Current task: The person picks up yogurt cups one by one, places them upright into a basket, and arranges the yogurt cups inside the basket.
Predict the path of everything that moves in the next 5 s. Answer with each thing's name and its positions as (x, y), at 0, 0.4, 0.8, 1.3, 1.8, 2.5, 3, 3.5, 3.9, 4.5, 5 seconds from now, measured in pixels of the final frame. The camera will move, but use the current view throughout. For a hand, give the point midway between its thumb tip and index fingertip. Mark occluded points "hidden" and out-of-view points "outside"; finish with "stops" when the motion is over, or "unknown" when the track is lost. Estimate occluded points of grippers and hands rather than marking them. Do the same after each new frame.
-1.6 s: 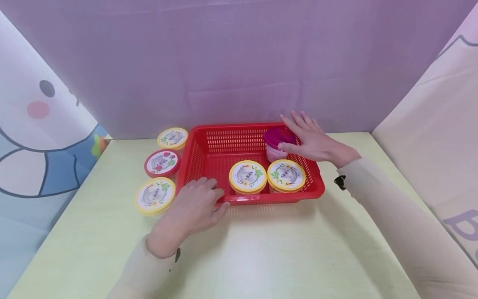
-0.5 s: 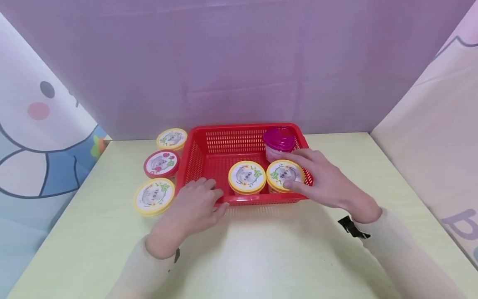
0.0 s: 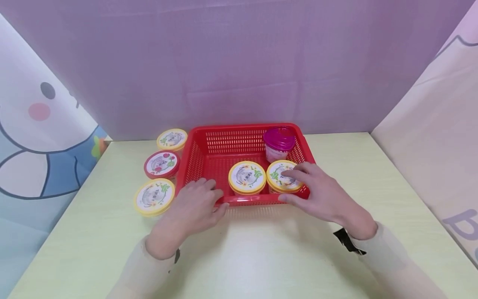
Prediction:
left hand: (223, 208) (223, 208) (222, 208) (222, 207) (223, 206) (226, 197) (212, 183) (184, 178) (172, 189) (173, 196) (174, 196)
right hand: (280, 188) (279, 196) (283, 202) stops

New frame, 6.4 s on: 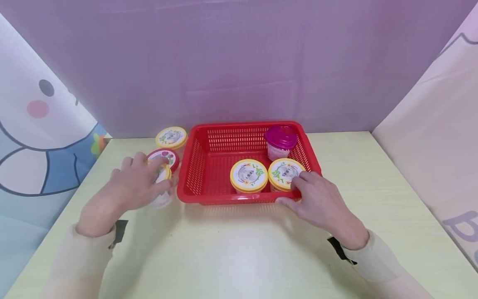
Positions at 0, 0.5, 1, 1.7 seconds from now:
yogurt cup with yellow lid: (155, 182) (160, 166) (167, 152) (187, 140)
left hand: (169, 173) (169, 156) (177, 142) (196, 131)

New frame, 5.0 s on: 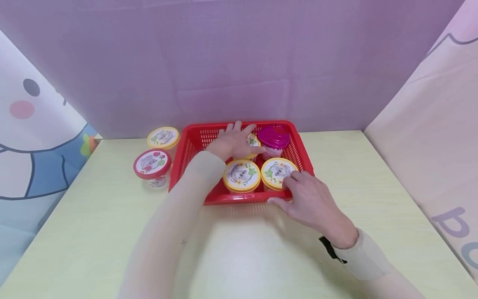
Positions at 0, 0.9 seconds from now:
left hand: (257, 138) (244, 128)

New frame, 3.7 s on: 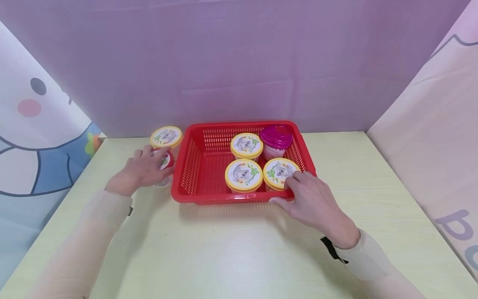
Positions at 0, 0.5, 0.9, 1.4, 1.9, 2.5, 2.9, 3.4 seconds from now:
yogurt cup with red lid: (159, 167) (158, 168) (158, 168) (158, 164) (156, 155) (163, 140) (172, 134) (184, 132)
left hand: (170, 160) (171, 162) (171, 162) (170, 157) (168, 150) (173, 132) (182, 126) (195, 122)

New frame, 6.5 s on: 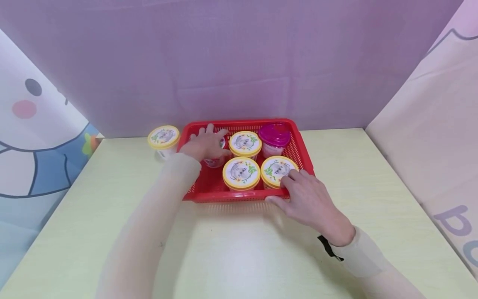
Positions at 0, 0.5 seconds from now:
left hand: (225, 144) (225, 133)

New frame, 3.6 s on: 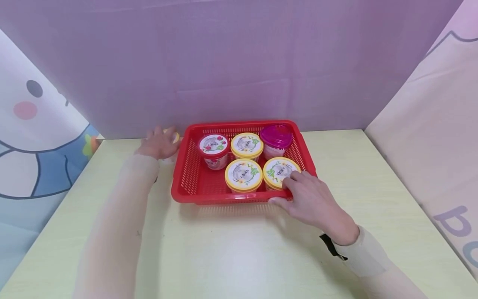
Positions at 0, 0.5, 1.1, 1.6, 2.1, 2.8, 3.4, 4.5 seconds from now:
yogurt cup with yellow lid: (167, 145) (166, 150) (162, 151) (161, 152) (160, 148) (156, 141) (161, 136) (184, 145)
left hand: (179, 136) (179, 140) (171, 142) (170, 141) (170, 137) (166, 128) (171, 125) (194, 137)

